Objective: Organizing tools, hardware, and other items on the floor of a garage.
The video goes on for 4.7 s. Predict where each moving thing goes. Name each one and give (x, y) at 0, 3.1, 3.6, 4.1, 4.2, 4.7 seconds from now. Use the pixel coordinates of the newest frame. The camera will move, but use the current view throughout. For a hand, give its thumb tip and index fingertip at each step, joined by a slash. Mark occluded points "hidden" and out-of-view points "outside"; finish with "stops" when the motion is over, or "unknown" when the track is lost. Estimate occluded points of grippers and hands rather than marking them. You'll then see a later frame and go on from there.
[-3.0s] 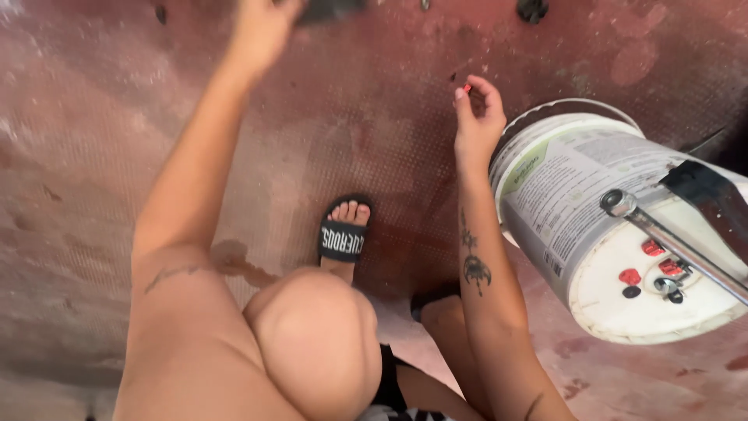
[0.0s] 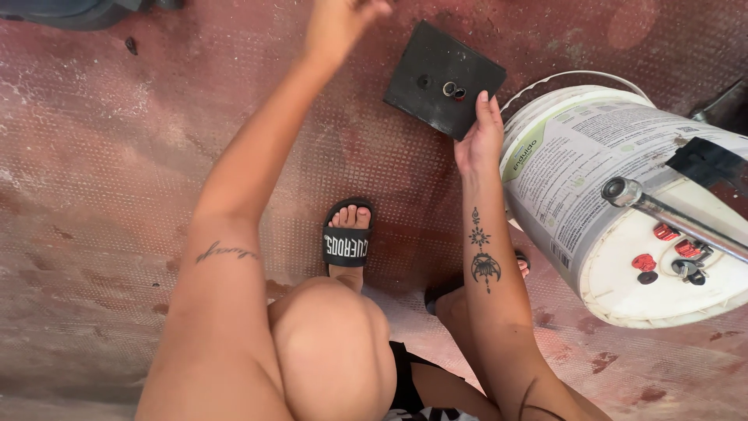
black square plate: (444, 80) (442, 93) (443, 100) (443, 113) (447, 120) (438, 141)
silver hex bolt: hidden (436, 99) (436, 107) (436, 121) (440, 123) (434, 154)
left hand: (389, 8)/(380, 1) (399, 29)/(395, 26) unknown
right hand: (484, 94)/(481, 82) (480, 103)/(477, 90) (483, 110)/(482, 97) (484, 122)/(482, 111) (488, 124)/(485, 116) (505, 147)/(495, 127)

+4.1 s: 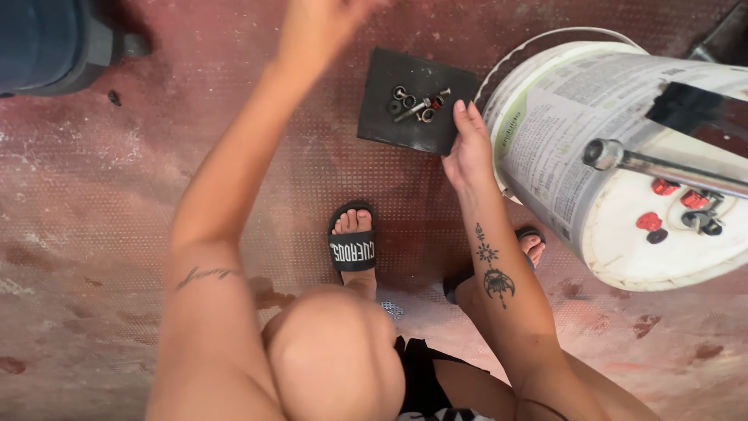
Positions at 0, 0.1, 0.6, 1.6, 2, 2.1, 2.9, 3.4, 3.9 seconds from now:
black square plate: (417, 102) (421, 108) (404, 133) (533, 240) (545, 244) (544, 243) (550, 241) stops
red metal cap: hidden hidden (376, 142) (494, 237) (507, 241) (506, 240) (512, 241) stops
red metal cap: (649, 221) (649, 221) (649, 221) (617, 244) (604, 254) (570, 250) hidden hidden hidden
red metal cap: (694, 200) (694, 200) (694, 200) (694, 200) (694, 200) (694, 200) (644, 240) (588, 231) (587, 227)
silver hex bolt: (411, 111) (414, 113) (403, 147) (524, 246) (538, 250) (536, 248) (542, 248) stops
left hand: (404, 30)/(397, 25) (415, 76)/(422, 60) (345, 134)/(341, 94) (485, 241)/(493, 217) (499, 246)/(506, 218) (496, 245)/(504, 221) (502, 248)/(510, 222) stops
right hand: (459, 103)/(456, 92) (461, 105)/(458, 97) (471, 127)/(460, 108) (658, 228)/(666, 222) (640, 267)/(654, 254) (698, 241)/(711, 230) (650, 248)/(668, 241) (716, 194)/(693, 190) (705, 212)/(705, 219)

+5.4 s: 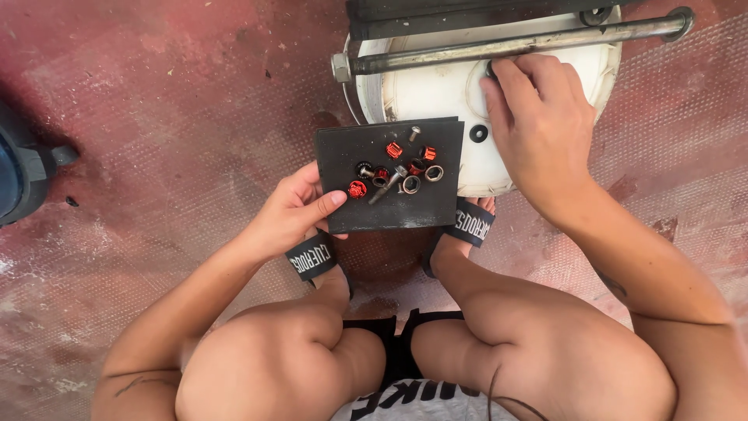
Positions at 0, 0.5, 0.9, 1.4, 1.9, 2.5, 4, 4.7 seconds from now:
black square plate: (388, 175) (396, 175) (414, 168) (418, 164) (397, 158) (393, 155) (475, 139) (499, 130)
red metal cap: (356, 188) (364, 187) (383, 179) (385, 177) (364, 174) (362, 173) (436, 153) (457, 141)
red metal cap: (428, 153) (435, 152) (457, 143) (446, 138) (436, 134) (432, 132) hidden (545, 106)
red metal cap: (394, 150) (402, 148) (422, 139) (431, 123) (404, 118) (400, 117) (490, 93) (518, 85)
black washer: (478, 133) (478, 133) (479, 132) (481, 130) (483, 129) (497, 119) hidden hidden
short silver screw: hidden hidden (518, 73) (518, 73) (518, 73) (518, 73) (526, 125) hidden
silver hex bolt: (388, 185) (395, 183) (414, 175) (418, 172) (396, 168) (393, 166) (471, 146) hidden
left hand: (342, 197)/(354, 175) (349, 196)/(362, 171) (367, 190)/(379, 165) (370, 187)/(382, 161) (348, 182)/(359, 157) (346, 183)/(357, 156) (422, 162)/(434, 137) (445, 155)/(457, 130)
right hand: (491, 77)/(501, 65) (511, 91)/(503, 83) (478, 137)/(463, 138) (455, 165)/(457, 144) (478, 141)/(485, 109) (506, 127)/(505, 118) (534, 138)/(534, 109) (567, 133)/(566, 112)

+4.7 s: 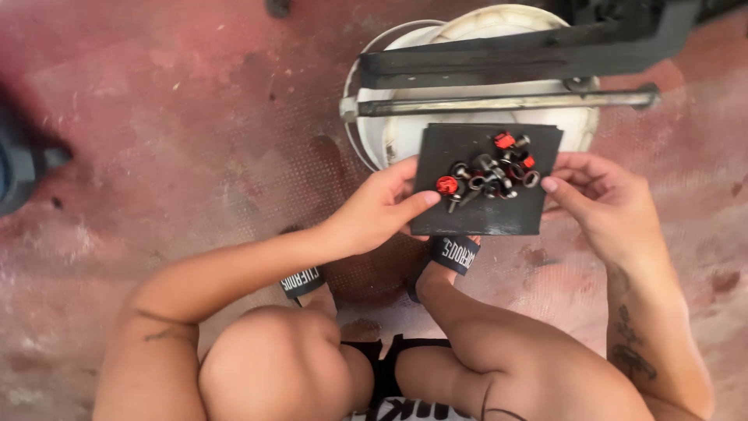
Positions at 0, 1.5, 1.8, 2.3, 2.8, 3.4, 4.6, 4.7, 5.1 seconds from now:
black square plate: (485, 179) (473, 156) (473, 156) (448, 193) (428, 183) (445, 175) stops
white plastic bucket: (473, 94) (467, 115) (453, 114) (454, 151) (439, 147) (429, 138) stops
long steel axle bolt: (500, 103) (500, 103) (500, 103) (471, 138) (457, 122) (477, 116) stops
black plastic chain guard: (526, 56) (526, 56) (526, 56) (498, 90) (487, 78) (490, 72) stops
T-handle socket wrench: hidden hidden hidden (542, 4) (542, 4) (542, 4) (576, 34) (586, 50) (628, 117)
red metal cap: (446, 185) (439, 167) (439, 167) (415, 197) (389, 194) stops
red metal cap: (527, 161) hidden hidden (491, 172) (464, 165) (465, 162) (465, 162) (465, 162) hidden
red metal cap: (504, 140) (501, 110) (501, 110) (454, 159) (414, 158) hidden hidden hidden hidden
left hand: (435, 199)/(447, 176) (381, 165)/(363, 112) (380, 166)/(364, 108) (376, 185)/(361, 153) (335, 179)/(341, 161) (341, 179)/(346, 167) (335, 269)/(335, 231) (339, 274)/(339, 234) (390, 372)/(389, 306)
right hand: (545, 186)/(545, 166) (595, 122)/(568, 118) (598, 116)/(585, 132) (556, 162)/(538, 174) (539, 157)/(519, 152) (514, 126)/(511, 121) (541, 81)/(540, 77) (548, 104)/(552, 102) (594, 155)/(601, 171)

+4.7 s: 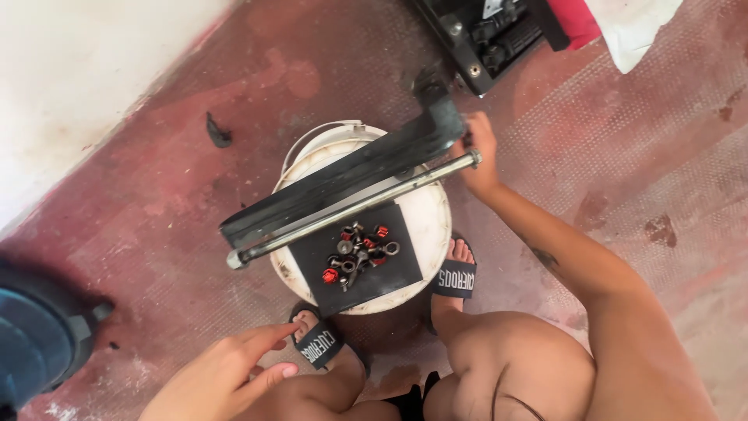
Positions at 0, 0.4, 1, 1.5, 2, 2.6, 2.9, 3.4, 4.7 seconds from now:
T-handle socket wrench: (456, 95) (507, 143) hidden hidden hidden hidden hidden outside outside
left hand: (296, 369)/(300, 326) outside/(327, 394) unknown
right hand: (457, 139)/(459, 136) (509, 172)/(518, 187) unknown

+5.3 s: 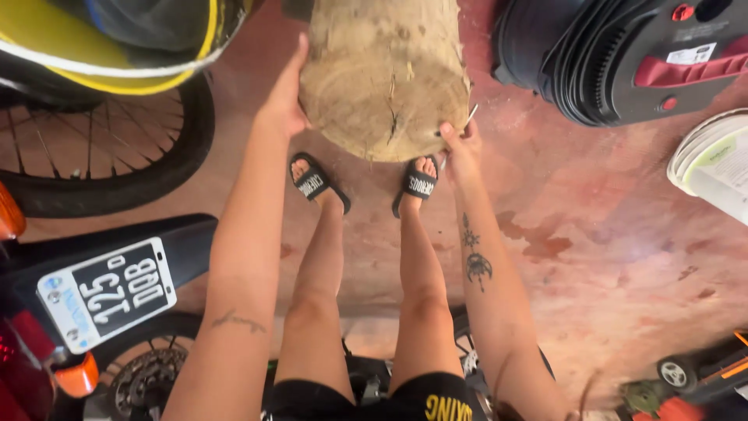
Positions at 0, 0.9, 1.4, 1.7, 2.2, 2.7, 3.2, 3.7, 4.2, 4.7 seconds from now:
T-handle socket wrench: (465, 124) (431, 150) (425, 115) (428, 74) (417, 87) (418, 50) (397, 42) hidden hidden hidden
wooden log: (386, 80) (364, 137) (363, 125) (363, 134) stops
dark metal toolbox with red paint marks: outside outside outside outside outside outside outside (382, 5) (372, 15) (370, 34)
left hand: (303, 34)/(335, 56) (310, 128)/(295, 153) (312, 114)/(306, 124) (318, 39)/(315, 26) (295, 7)/(303, 6) (293, 6)/(298, 3) (290, 2)/outside (290, 12)/(293, 6) (303, 26)/(314, 32) (311, 56)/(333, 62)
right hand: (442, 125)/(449, 114) (402, 158)/(415, 141) (406, 123)/(414, 121) (416, 67)/(421, 78) (421, 105)/(451, 107) (404, 72)/(427, 74) (401, 37)/(410, 46) (402, 81)/(403, 52) (427, 47)/(442, 27) (428, 70)/(446, 43)

